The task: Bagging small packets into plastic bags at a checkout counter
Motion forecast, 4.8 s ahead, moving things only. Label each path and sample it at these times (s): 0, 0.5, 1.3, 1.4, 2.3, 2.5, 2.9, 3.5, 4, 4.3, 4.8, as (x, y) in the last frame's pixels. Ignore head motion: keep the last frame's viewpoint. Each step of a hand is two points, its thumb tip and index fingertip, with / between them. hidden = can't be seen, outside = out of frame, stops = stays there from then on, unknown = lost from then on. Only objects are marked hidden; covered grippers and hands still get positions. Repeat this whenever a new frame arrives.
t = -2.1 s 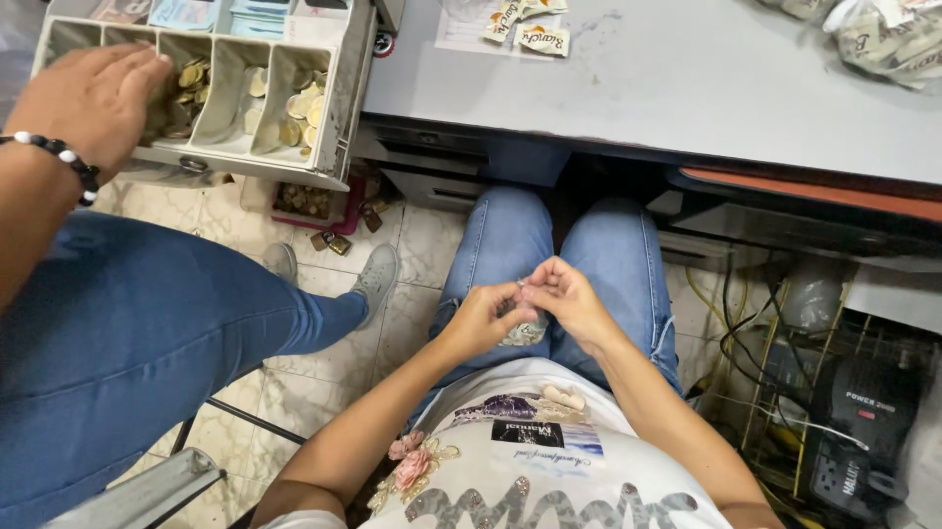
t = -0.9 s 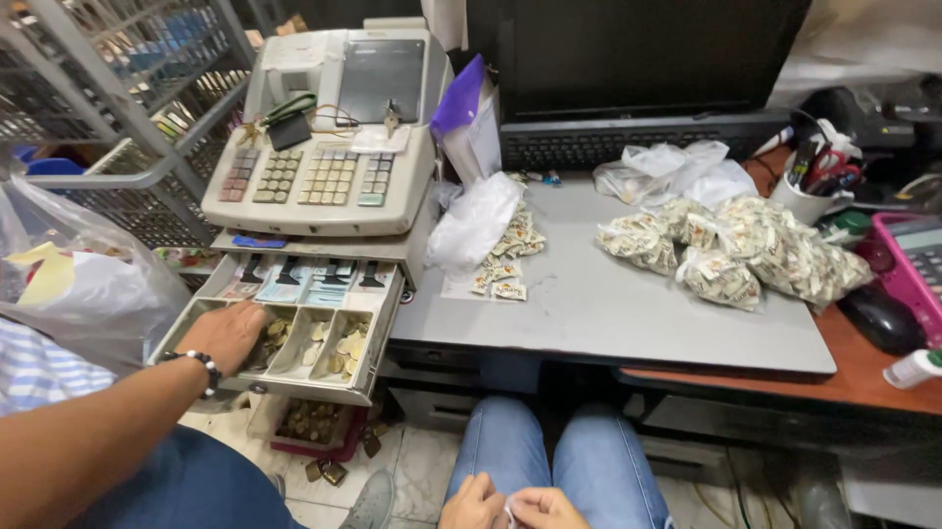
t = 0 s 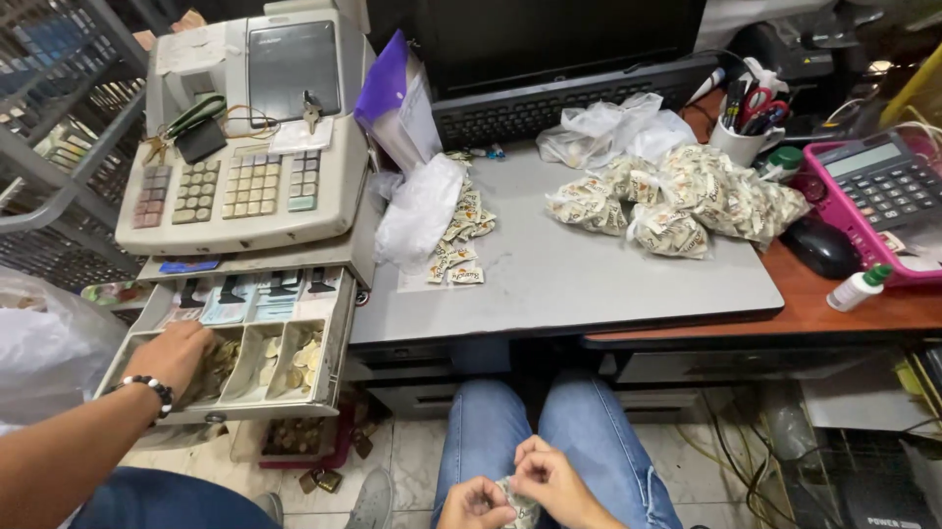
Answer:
knotted bag full of packets: (517, 507) (512, 504) (505, 499) (504, 499) (500, 505) (501, 510) (579, 293) (636, 246) stops
bundle of empty white plastic bags: (419, 210) (419, 210) (419, 210) (419, 210) (419, 210) (419, 210) (419, 210) (408, 201) (439, 192) (440, 193) (427, 200)
left hand: (196, 352)/(203, 353) (153, 382)/(161, 371) (510, 512)/(488, 515) (505, 500)/(507, 495) (490, 509)/(478, 521) (489, 507)/(487, 518) (500, 417)/(495, 421) (436, 210)/(433, 210) (424, 193)/(418, 177) (433, 204)/(429, 188) (445, 212)/(448, 202)
right hand: (508, 483)/(521, 489) (508, 498)/(498, 494) (499, 510)/(496, 490) (507, 501)/(496, 493) (513, 495)/(504, 488) (492, 516)/(479, 492) (585, 327)/(563, 288) (473, 184)/(465, 172) (458, 182)/(458, 173) (464, 174)/(461, 170) (487, 139)/(486, 140)

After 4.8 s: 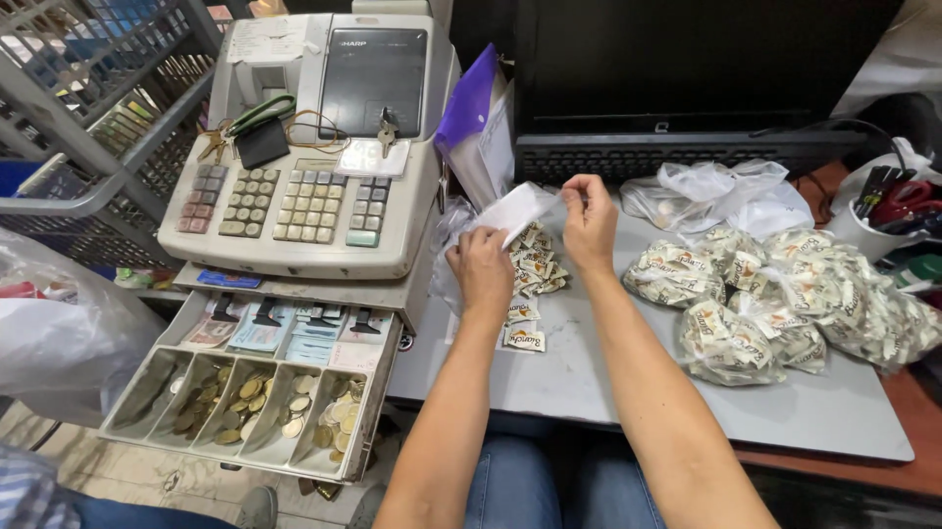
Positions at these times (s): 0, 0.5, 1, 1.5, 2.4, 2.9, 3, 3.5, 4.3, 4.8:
clear plastic bag: (533, 201) (545, 207) (554, 216) (563, 202) (540, 200) (555, 211) (556, 212) (547, 216) (535, 238) (528, 245)
bundle of empty white plastic bags: (486, 235) (482, 235) (474, 249) (451, 268) stops
left hand: (503, 250)/(508, 240) (505, 255)/(506, 237) (560, 255)/(566, 226) (507, 232)/(503, 227) (516, 202)/(512, 188) (512, 207)/(503, 187) (512, 207)/(500, 188) (499, 196)/(483, 190) (528, 204)/(523, 215) (533, 200)/(527, 211)
right hand: (569, 185)/(567, 186) (576, 186)/(576, 180) (573, 215)/(580, 201) (610, 182)/(630, 168) (571, 191)/(588, 173) (602, 179)/(622, 162) (609, 178)/(632, 162) (590, 189)/(620, 164) (526, 224)/(548, 171) (514, 230)/(533, 181)

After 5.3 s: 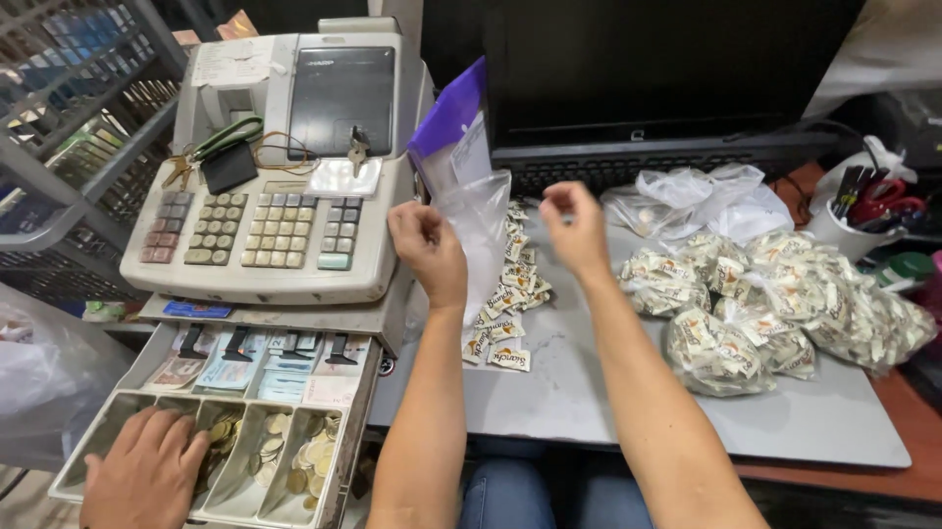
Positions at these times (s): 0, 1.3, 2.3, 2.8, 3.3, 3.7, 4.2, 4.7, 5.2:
clear plastic bag: (477, 228) (563, 263) (548, 260) (546, 266) (542, 277) (535, 279) (537, 264) (531, 247) (553, 239)
handful of small white candy packets: hidden (580, 193) (558, 221) hidden hidden hidden hidden hidden hidden
left hand: (434, 214)/(437, 225) (544, 257)/(554, 237) (546, 254)/(538, 212) (531, 277)/(545, 260) (534, 283)/(542, 263) (531, 280)/(542, 261) (534, 257)/(536, 222) (526, 235)/(522, 190) (573, 267)/(559, 238)
right hand: (542, 207)/(546, 192) (572, 190)/(587, 165) (544, 237)/(537, 211) (559, 218)/(541, 211) (536, 236)/(516, 221) (518, 234)/(498, 210) (563, 227)/(549, 214) (555, 251)/(547, 254) (585, 192)/(579, 191)

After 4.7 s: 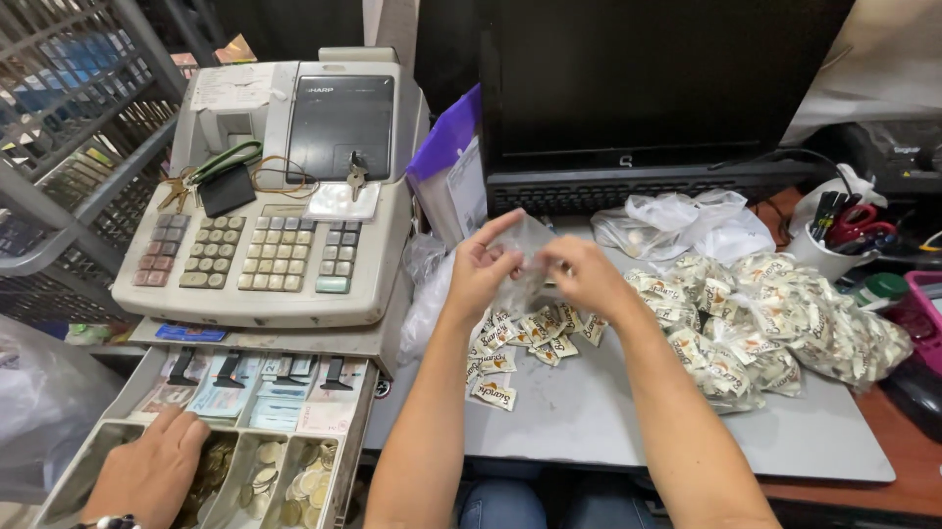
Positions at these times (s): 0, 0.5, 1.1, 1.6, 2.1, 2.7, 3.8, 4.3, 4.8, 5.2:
clear plastic bag: (524, 264) (545, 257) (527, 236) (520, 237) (520, 240) (533, 240) (528, 245) (526, 238) (533, 247) (530, 248)
left hand: (520, 253)/(515, 210) (565, 284)/(551, 256) (527, 263)/(520, 251) (529, 259)/(520, 251) (531, 262)/(518, 253) (523, 258)/(513, 245) (487, 230)/(500, 234) (484, 227)/(501, 233) (493, 240)/(495, 232) (488, 246)/(486, 229)
right hand: (547, 268)/(539, 272) (576, 212)/(570, 211) (541, 258)/(547, 238) (533, 254)/(538, 239) (531, 256)/(538, 237) (539, 246)/(544, 233) (566, 222)/(555, 230) (576, 220)/(562, 229) stops

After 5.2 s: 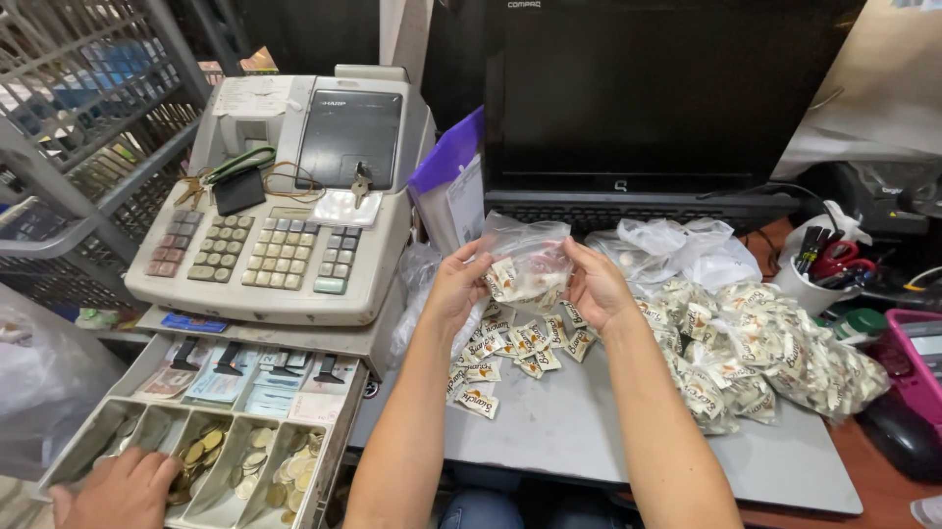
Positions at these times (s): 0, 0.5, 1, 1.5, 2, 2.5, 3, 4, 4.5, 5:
clear plastic bag: (527, 263) (526, 263) (526, 263) (525, 260) (529, 262) (532, 267) (534, 269) (522, 243) (521, 249) (514, 241)
handful of small white candy packets: hidden hidden hidden hidden hidden (580, 337) (580, 337) (559, 336) (566, 268) hidden
left hand: (487, 259)/(486, 242) (487, 257)/(487, 240) (488, 256)/(489, 240) (491, 257)/(495, 239) (519, 275)/(504, 241) (510, 272)/(499, 245) (500, 227)/(522, 240) (515, 221)/(535, 189) (512, 223)/(538, 196) (498, 215)/(525, 184)
right hand: (568, 240)/(559, 242) (567, 241)/(558, 244) (563, 242)/(552, 243) (564, 242)/(557, 245) (572, 230)/(555, 236) (588, 240)/(572, 239) (561, 245)/(551, 244) (567, 352)/(561, 342) (568, 280)/(583, 282) (535, 257)/(538, 229)

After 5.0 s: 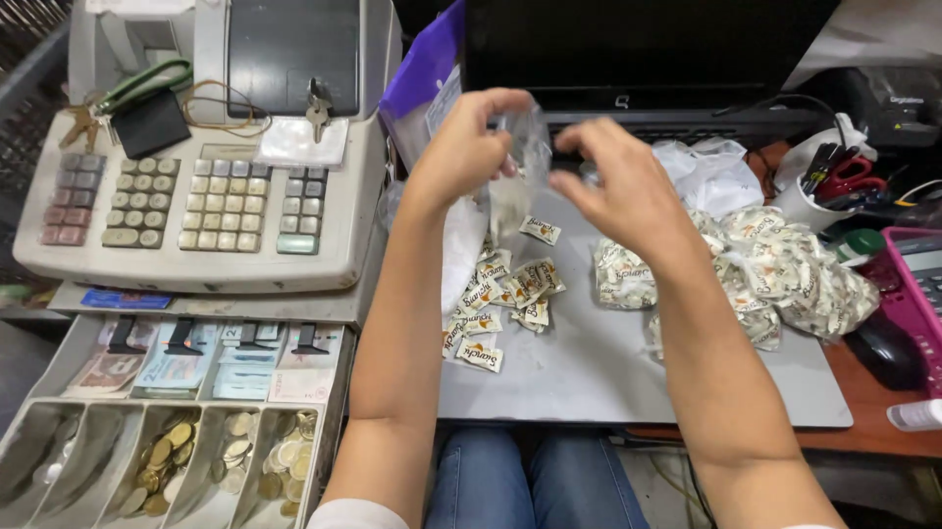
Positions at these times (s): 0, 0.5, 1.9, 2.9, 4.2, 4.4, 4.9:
clear plastic bag: (517, 173) (513, 170) (526, 175) (538, 188) (526, 197) (542, 197) (508, 158)
handful of small white candy packets: (531, 312) (531, 312) (523, 296) (553, 169) hidden hidden hidden
handful of small white candy packets: hidden hidden hidden (491, 299) (572, 152) (578, 139) hidden
left hand: (498, 143)/(528, 100) (493, 139)/(527, 98) (503, 144)/(539, 107) (527, 150)/(555, 109) (518, 152)/(552, 115) (526, 157)/(568, 118) (491, 126)/(510, 74)
right hand: (545, 193)/(548, 159) (538, 261)/(533, 246) (531, 325)/(510, 284) (557, 173)/(540, 144) (548, 166)/(552, 128) (555, 134)/(557, 110) (512, 229)/(505, 227)

